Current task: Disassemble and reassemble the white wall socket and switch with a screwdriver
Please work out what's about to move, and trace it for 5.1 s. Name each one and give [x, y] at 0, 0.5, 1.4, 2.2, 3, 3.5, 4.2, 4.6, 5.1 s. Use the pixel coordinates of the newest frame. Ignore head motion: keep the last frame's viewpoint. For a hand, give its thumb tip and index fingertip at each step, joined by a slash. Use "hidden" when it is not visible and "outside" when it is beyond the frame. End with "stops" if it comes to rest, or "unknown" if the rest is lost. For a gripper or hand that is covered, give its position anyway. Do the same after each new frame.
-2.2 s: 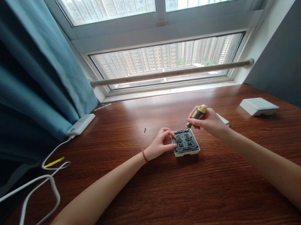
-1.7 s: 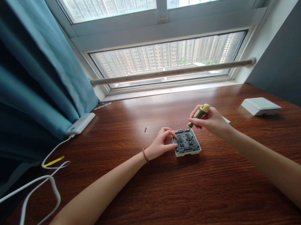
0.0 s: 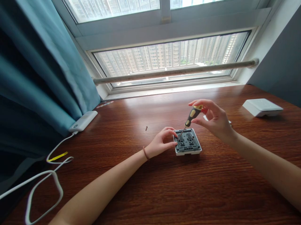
right hand: [193, 119]/[195, 106] [192, 121]/[194, 106] [192, 117]/[198, 105] [191, 121]/[195, 103] [194, 120]/[197, 97] [194, 120]/[194, 102] [194, 120]/[195, 104] [194, 118]/[197, 104] [195, 120]/[199, 107]

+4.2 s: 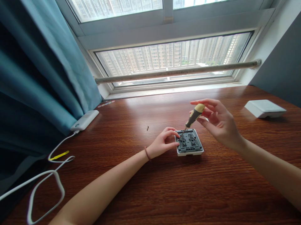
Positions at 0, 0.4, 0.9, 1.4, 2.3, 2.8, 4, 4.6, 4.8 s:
yellow and black screwdriver: [189, 123] [190, 123] [191, 125] [192, 127] [192, 124] [190, 125] [207, 139] stops
right hand: [198, 120]/[199, 104] [197, 118]/[201, 104] [198, 120]/[203, 107] [195, 125]/[201, 112] [196, 121]/[203, 105] [200, 123]/[198, 107] [186, 129]/[189, 124] stops

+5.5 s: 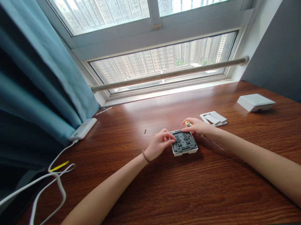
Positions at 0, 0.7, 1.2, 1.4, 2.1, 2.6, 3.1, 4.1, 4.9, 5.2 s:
yellow and black screwdriver: [202, 135] [202, 135] [202, 135] [202, 135] [202, 135] [202, 135] [202, 135] [209, 138] [217, 160] [217, 160]
small dark screw: hidden hidden hidden [174, 138] [141, 129] [144, 131] stops
left hand: [176, 140]/[176, 141] [176, 142]/[176, 142] [175, 140]/[176, 141] [173, 138]/[174, 138] [142, 127]/[141, 128] [145, 129]/[144, 131] [145, 128]/[144, 130] [179, 156]/[171, 130] [181, 152]/[174, 132] [180, 153]/[174, 132]
right hand: [180, 130]/[183, 126] [180, 131]/[183, 126] [180, 131]/[183, 126] [180, 131]/[183, 126] [181, 131]/[183, 126] [180, 131]/[183, 126] [181, 131]/[183, 126] [185, 124]/[192, 127] [191, 141]/[197, 142] [192, 141]/[197, 142]

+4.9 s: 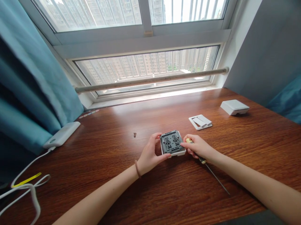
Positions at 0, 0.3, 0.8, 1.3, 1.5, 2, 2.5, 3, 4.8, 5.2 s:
yellow and black screwdriver: [203, 161] [202, 160] [202, 160] [203, 163] [204, 161] [208, 147] [209, 149] [207, 155] [205, 157] [204, 159]
grey switch module: [172, 142] [172, 143] [172, 142] [172, 143] [176, 137] [186, 123] [186, 123] [183, 128] [179, 132] [176, 136]
white back box: [173, 148] [173, 148] [172, 148] [171, 150] [170, 147] [172, 141] [141, 126] [91, 132] [96, 129] [96, 129]
left hand: [170, 155]/[164, 135] [170, 156]/[164, 135] [170, 157]/[163, 134] [168, 161]/[159, 135] [168, 158]/[156, 136] [179, 155]/[180, 152] [138, 135]/[137, 136] [91, 132]/[87, 135] [101, 126]/[86, 122] [177, 152]/[170, 127]
right hand: [180, 143]/[185, 144] [180, 143]/[185, 145] [180, 145]/[185, 144] [181, 148]/[186, 147] [185, 140]/[188, 140] [195, 127]/[197, 127] [197, 128]/[197, 128] [193, 133]/[195, 132] [189, 137]/[190, 135] [185, 140]/[187, 139]

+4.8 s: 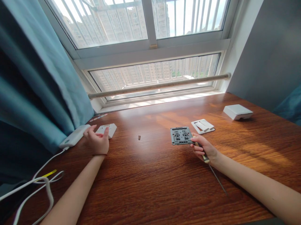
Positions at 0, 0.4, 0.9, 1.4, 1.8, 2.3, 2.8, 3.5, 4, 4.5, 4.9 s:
yellow and black screwdriver: [206, 159] [204, 160] [202, 159] [201, 147] stops
grey switch module: [182, 136] [179, 139] [176, 142] [177, 143] stops
left hand: [109, 128]/[97, 125] [179, 154]/[172, 130] [178, 154]/[171, 135] [179, 156]/[172, 135] [179, 154]/[171, 135] [179, 155]/[171, 134] [179, 156]/[172, 135] [180, 158]/[171, 135] [178, 152]/[171, 133] stops
right hand: [191, 140]/[192, 138] [187, 143]/[189, 142] [184, 144]/[188, 145] [191, 134]/[190, 131] [192, 136]/[190, 134] [192, 137]/[190, 135] [191, 138]/[189, 135] [190, 136]/[191, 132] [201, 128]/[204, 124] [202, 128]/[205, 125] [202, 129]/[207, 121]

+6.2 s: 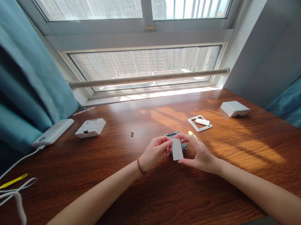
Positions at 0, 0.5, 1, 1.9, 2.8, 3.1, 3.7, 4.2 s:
white rocker cover: [177, 149] [180, 140] [180, 141] [180, 143] [178, 139] stops
white rocker cover: [202, 122] [202, 122] [202, 122] [202, 122] [202, 122] [192, 125] [174, 142] [169, 139]
left hand: [173, 141]/[174, 147] [178, 156]/[175, 134] [176, 153]/[178, 138] [177, 153]/[179, 139] [178, 156]/[175, 133] [174, 146]/[170, 131] [170, 139]/[170, 135] [174, 149]/[169, 131]
right hand: [180, 161]/[178, 136] [183, 150]/[180, 126] [183, 148]/[176, 134] [181, 150]/[174, 136] [203, 124]/[201, 120] [192, 129]/[195, 118] [184, 156]/[176, 147] [185, 148]/[181, 137]

